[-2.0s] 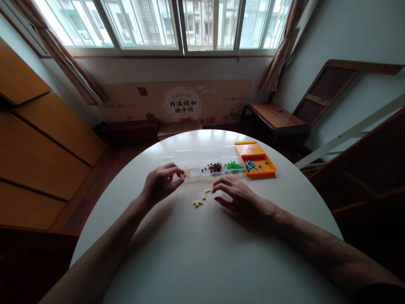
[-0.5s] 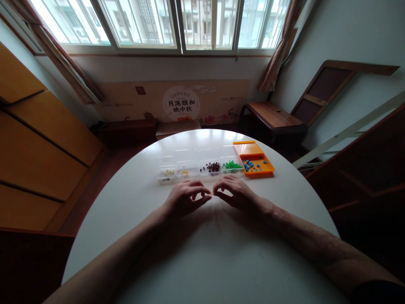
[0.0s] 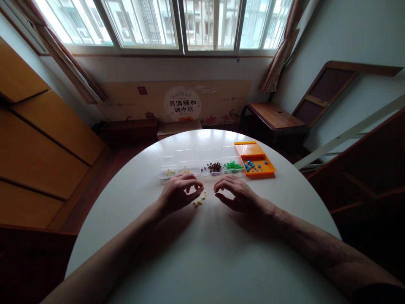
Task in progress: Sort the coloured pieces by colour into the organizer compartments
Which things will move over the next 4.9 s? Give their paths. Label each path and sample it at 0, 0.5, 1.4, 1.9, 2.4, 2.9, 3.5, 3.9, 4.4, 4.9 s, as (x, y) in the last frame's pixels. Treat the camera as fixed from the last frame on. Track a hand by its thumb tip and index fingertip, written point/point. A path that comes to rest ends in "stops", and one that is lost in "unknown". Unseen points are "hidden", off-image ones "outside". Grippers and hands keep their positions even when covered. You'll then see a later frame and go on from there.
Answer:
pale yellow bead: (202, 187) (167, 171) hidden hidden hidden hidden hidden hidden hidden hidden
pale yellow bead: (205, 193) (208, 193) (213, 193) (214, 196) (209, 190) hidden hidden hidden hidden hidden
pale yellow bead: (204, 197) (204, 197) (204, 197) (204, 197) (204, 197) (204, 197) (204, 197) (213, 192) (213, 194) (170, 169)
left hand: (201, 187)/(202, 189) (166, 170)/(165, 172) (212, 197)/(212, 195) (214, 199)/(214, 198) (210, 190)/(208, 193) (170, 166)/(168, 168) (185, 172)/(184, 174) (213, 196)/(214, 196) (212, 195)/(214, 196) (170, 168)/(170, 168)
right hand: (217, 194)/(216, 194) (216, 201)/(205, 193) (215, 194)/(214, 193) (215, 198)/(215, 198) (215, 197)/(215, 193) (214, 200)/(206, 197) (215, 195)/(214, 197) (215, 193)/(213, 192) (215, 196)/(213, 193) (214, 204)/(203, 197)

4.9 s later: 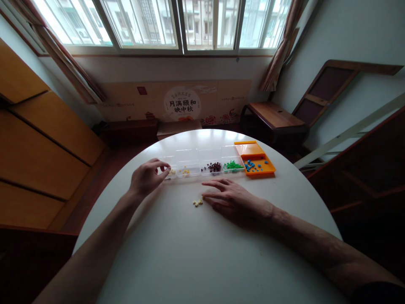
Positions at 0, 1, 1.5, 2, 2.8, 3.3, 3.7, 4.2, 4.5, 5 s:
pale yellow bead: hidden (212, 195) (207, 192) (168, 171) hidden hidden hidden hidden hidden hidden
pale yellow bead: (194, 203) (194, 203) (194, 203) (194, 203) (196, 202) (172, 173) hidden hidden hidden hidden
pale yellow bead: (196, 205) (196, 205) (196, 205) (196, 205) (196, 205) (196, 205) (196, 205) (199, 204) (198, 203) (185, 184)
left hand: (170, 168)/(169, 168) (210, 197)/(212, 198) (207, 195)/(207, 196) (168, 171)/(164, 174) (194, 205)/(196, 205) (172, 175)/(172, 176) (178, 176)/(176, 177) (198, 207)/(198, 207) (198, 205)/(197, 205) (183, 186)/(182, 187)
right hand: (213, 204)/(202, 197) (214, 197)/(214, 194) (213, 201)/(212, 194) (214, 200)/(213, 200) stops

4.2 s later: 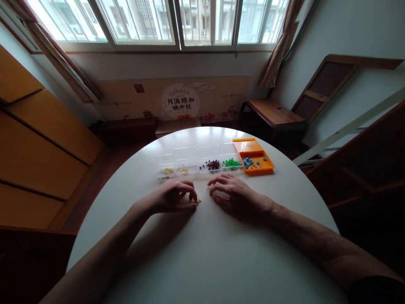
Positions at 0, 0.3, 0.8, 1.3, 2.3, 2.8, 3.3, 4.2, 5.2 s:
pale yellow bead: (196, 202) (195, 201) (182, 182) hidden hidden hidden hidden hidden hidden
pale yellow bead: (196, 201) (196, 201) (196, 201) (196, 201) (173, 171) hidden hidden hidden hidden
pale yellow bead: (198, 200) (198, 200) (198, 200) (198, 200) (198, 200) (198, 200) (200, 200) (168, 169) hidden
pale yellow bead: (199, 201) (199, 201) (199, 201) (199, 201) (199, 201) (199, 201) (199, 201) (199, 201) (187, 180)
left hand: (195, 205)/(196, 205) (196, 203)/(195, 203) (180, 184)/(179, 185) (170, 173)/(170, 173) (177, 175)/(175, 176) (173, 170)/(172, 172) (199, 204)/(196, 203) (169, 169)/(167, 170) (187, 182)/(187, 183)

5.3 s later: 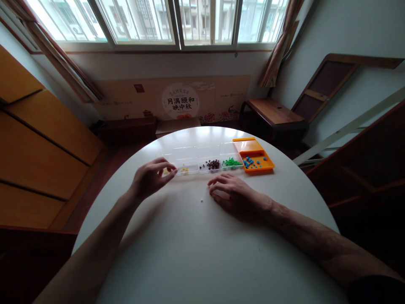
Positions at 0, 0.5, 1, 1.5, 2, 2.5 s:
small whitish bead: (202, 201) (202, 201) (201, 199) (201, 197) (168, 167) hidden
left hand: (176, 171)/(175, 172) (170, 169)/(168, 168) (200, 203)/(201, 200) (199, 198)/(199, 199) (168, 166)/(167, 168) (171, 167)/(169, 170)

